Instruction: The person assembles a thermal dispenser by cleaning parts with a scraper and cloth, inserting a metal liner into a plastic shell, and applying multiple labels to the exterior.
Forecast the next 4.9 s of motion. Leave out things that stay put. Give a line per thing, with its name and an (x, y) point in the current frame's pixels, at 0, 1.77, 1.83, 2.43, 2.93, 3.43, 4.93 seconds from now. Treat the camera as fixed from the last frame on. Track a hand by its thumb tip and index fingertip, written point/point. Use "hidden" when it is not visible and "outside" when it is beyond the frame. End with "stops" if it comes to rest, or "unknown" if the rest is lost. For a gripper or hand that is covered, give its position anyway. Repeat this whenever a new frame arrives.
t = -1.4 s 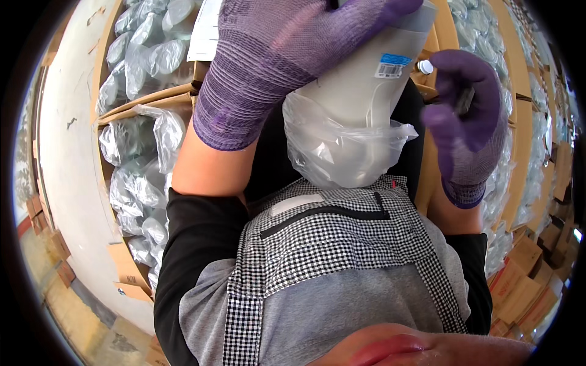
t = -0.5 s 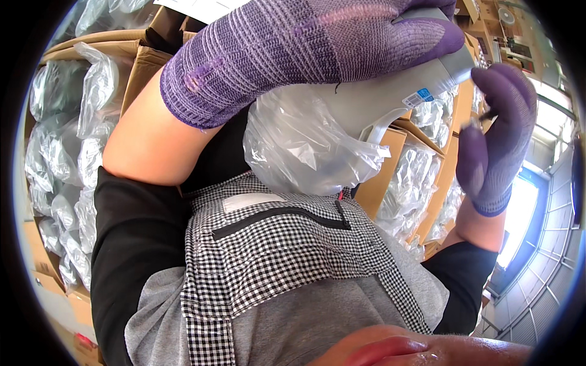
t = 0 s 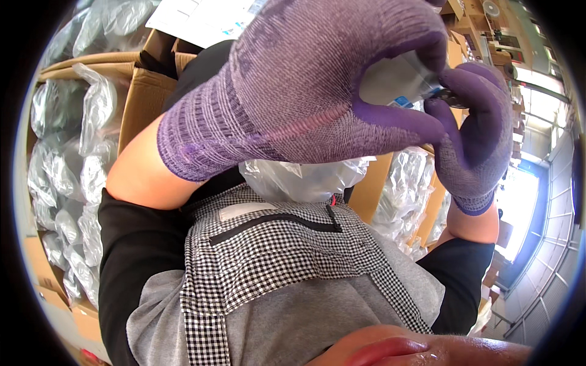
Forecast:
grey plastic dispenser shell: (385, 87) (366, 144) (366, 144) (355, 134) (363, 110) (358, 107) (336, 108)
clear plastic bag: (302, 178) (308, 207) (308, 207) (295, 199) (311, 163) (306, 152) (280, 150)
metal scraper with taped handle: (447, 96) hidden hidden hidden hidden hidden (421, 147)
left hand: (419, 85)/(428, 52) (427, 106)/(460, 65) (414, 101)/(452, 67) (405, 81)/(448, 40) (419, 61)/(415, 24) (421, 62)/(420, 22) (418, 55)/(415, 16)
right hand: (432, 103)/(439, 75) (519, 177)/(531, 152) (527, 209)/(539, 172) (515, 81)/(478, 45) (444, 98)/(452, 81) (431, 104)/(439, 93) (430, 115)/(414, 92)

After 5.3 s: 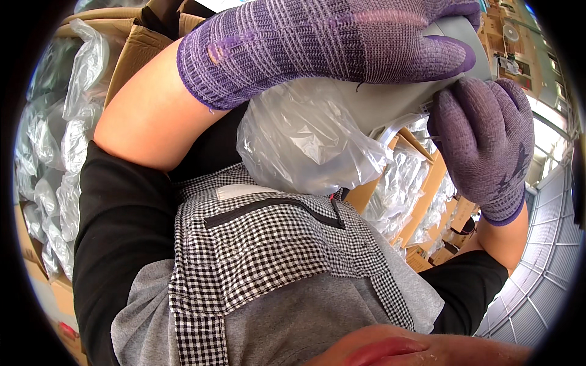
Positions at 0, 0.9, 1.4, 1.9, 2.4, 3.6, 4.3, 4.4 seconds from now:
grey plastic dispenser shell: (375, 102) (416, 117) (408, 117) (399, 112) (394, 108) (382, 106) (393, 96) (399, 95)
clear plastic bag: (307, 142) (356, 158) (350, 153) (339, 144) (330, 139) (303, 135) (315, 127) (322, 126)
metal scraper with taped handle: (435, 139) (502, 164) (474, 120) (457, 104) (459, 103) (461, 171) (503, 156) (499, 152)
left hand: (472, 74)/(473, 29) (456, 75)/(500, 39) (460, 77)/(501, 49) (455, 69)/(498, 40) (452, 72)/(495, 39) (453, 88)/(487, 37) (442, 85)/(478, 22) (436, 85)/(473, 20)
right hand: (448, 127)/(440, 95) (507, 150)/(488, 125) (480, 126)/(479, 107) (466, 116)/(469, 99) (471, 118)/(474, 100) (444, 147)/(456, 112) (469, 151)/(491, 115) (475, 154)/(485, 117)

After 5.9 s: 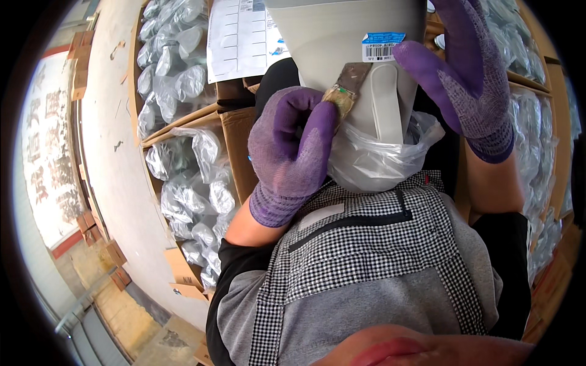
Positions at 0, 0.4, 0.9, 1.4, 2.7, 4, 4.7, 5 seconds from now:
clear plastic bag: (380, 157) (379, 160) (362, 155) (363, 151) (370, 145) stops
metal scraper with taped handle: (344, 91) (346, 84) (342, 73) (322, 68) (348, 77) (314, 129) (271, 91) (257, 100)
small blue and white barcode sticker: (383, 47) (386, 48) (386, 44) (391, 33) (460, 48) hidden hidden hidden
left hand: (324, 110)/(322, 108) (329, 102)/(326, 99) (320, 87)/(315, 89) (299, 82)/(297, 80) (320, 89)/(323, 86) (302, 123)/(310, 113) (256, 97)/(268, 89) (243, 98)/(255, 94)
right hand: (402, 50)/outside (406, 57)/outside (381, 76)/(395, 45) (393, 54)/(392, 43) (465, 64)/(468, 56) (496, 145)/(498, 125) (537, 190)/(535, 198) (542, 192)/(542, 197)

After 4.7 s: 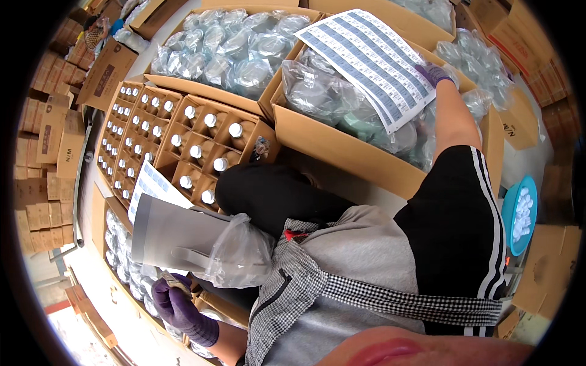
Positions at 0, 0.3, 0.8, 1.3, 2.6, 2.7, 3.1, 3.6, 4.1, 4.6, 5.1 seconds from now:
metal scraper with taped handle: (174, 283) (171, 290) (179, 278) (169, 267) (161, 170) (160, 180) (159, 201) (137, 213) (135, 228) (135, 225) (136, 222)
full sheet of labels: (368, 66) (365, 69) (472, 116) (224, 254) stops
partly used sheet of labels: (154, 188) (154, 188) (154, 188) (154, 188) (154, 188) (186, 203) (189, 201) (186, 213) (180, 219) (179, 221) (177, 224)
left hand: (171, 289)/(173, 283) (166, 294)/(169, 289) (170, 284)/(173, 277) (167, 277)/(164, 270) (145, 241)/(139, 237) (154, 244)/(144, 249) (153, 235)/(144, 242) (146, 233)/(137, 227) (139, 234)/(132, 232) (141, 235)/(139, 233) (143, 234)/(141, 231)
right hand: (413, 64)/(424, 66) (416, 57)/(423, 57) (503, 139)/(498, 140) (374, 90)/(362, 66) (155, 175)/(155, 168) (157, 169)/(151, 156) (160, 212)/(163, 210) (140, 228)/(132, 221) (137, 239)/(128, 234) (138, 236)/(133, 231) (139, 232)/(133, 230)

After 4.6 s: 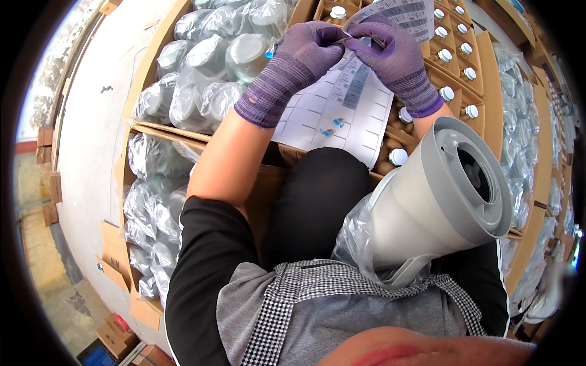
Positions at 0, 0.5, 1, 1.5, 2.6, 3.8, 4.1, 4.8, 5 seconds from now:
grey plastic dispenser shell: (428, 203) (428, 203) (428, 203) (428, 203) (428, 203) (417, 229) (420, 232) (435, 233) (428, 237)
clear plastic bag: (357, 240) (357, 240) (357, 240) (357, 240) (357, 240) (373, 266) (376, 272) (390, 289) (387, 292)
metal scraper with taped handle: (371, 42) (370, 41) (373, 41) hidden (522, 279) (483, 226) (497, 243) (515, 208) (519, 198)
partly used sheet of labels: (346, 91) (345, 92) (345, 94) (338, 81) (344, 115) stops
long blue-grey and white product label: hidden hidden hidden (383, 34) (471, 262) (450, 212) (452, 224) (462, 231) (449, 218)
left hand: (346, 49)/(342, 39) (347, 50)/(342, 40) (347, 50)/(343, 40) (318, 34)/(314, 24) (486, 273)/(491, 252) (438, 215)/(434, 210) (435, 220)/(434, 211) (467, 242)/(515, 161) (450, 216)/(468, 145)
right hand: (349, 44)/(351, 31) (351, 43)/(351, 30) (351, 44)/(353, 29) (400, 45)/(393, 37) (500, 273)/(514, 242) (470, 223)/(476, 211) (492, 236)/(499, 219) (523, 187)/(505, 169) (522, 191)/(503, 174)

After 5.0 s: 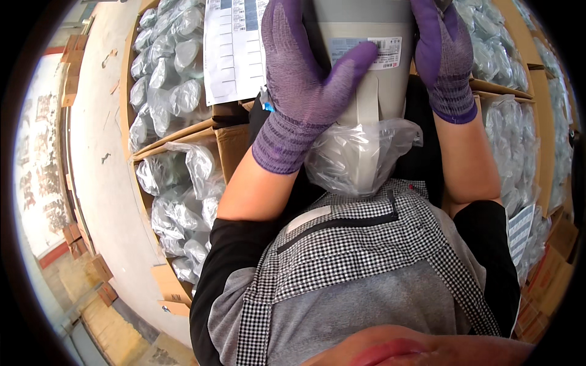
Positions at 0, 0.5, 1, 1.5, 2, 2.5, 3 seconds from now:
grey plastic dispenser shell: (362, 82) (363, 93) (375, 96) (362, 70) (362, 91) (376, 119) (417, 287)
clear plastic bag: (359, 160) (364, 166) (359, 162) (334, 147) (318, 157) (367, 164) outside
metal scraper with taped handle: (443, 5) (447, 7) (371, 5) (304, 18) (257, 36) stops
long blue-grey and white product label: (368, 53) (375, 60) (382, 66) (388, 73) (386, 88) (357, 106) hidden
left hand: (366, 50)/outside (391, 151)/(393, 49) (387, 156)/(391, 65) (286, 130)/(280, 89) (317, 34)/outside (316, 142)/(320, 87) unknown
right hand: outside outside outside (307, 42)/(294, 18) outside (423, 162)/(408, 140) unknown

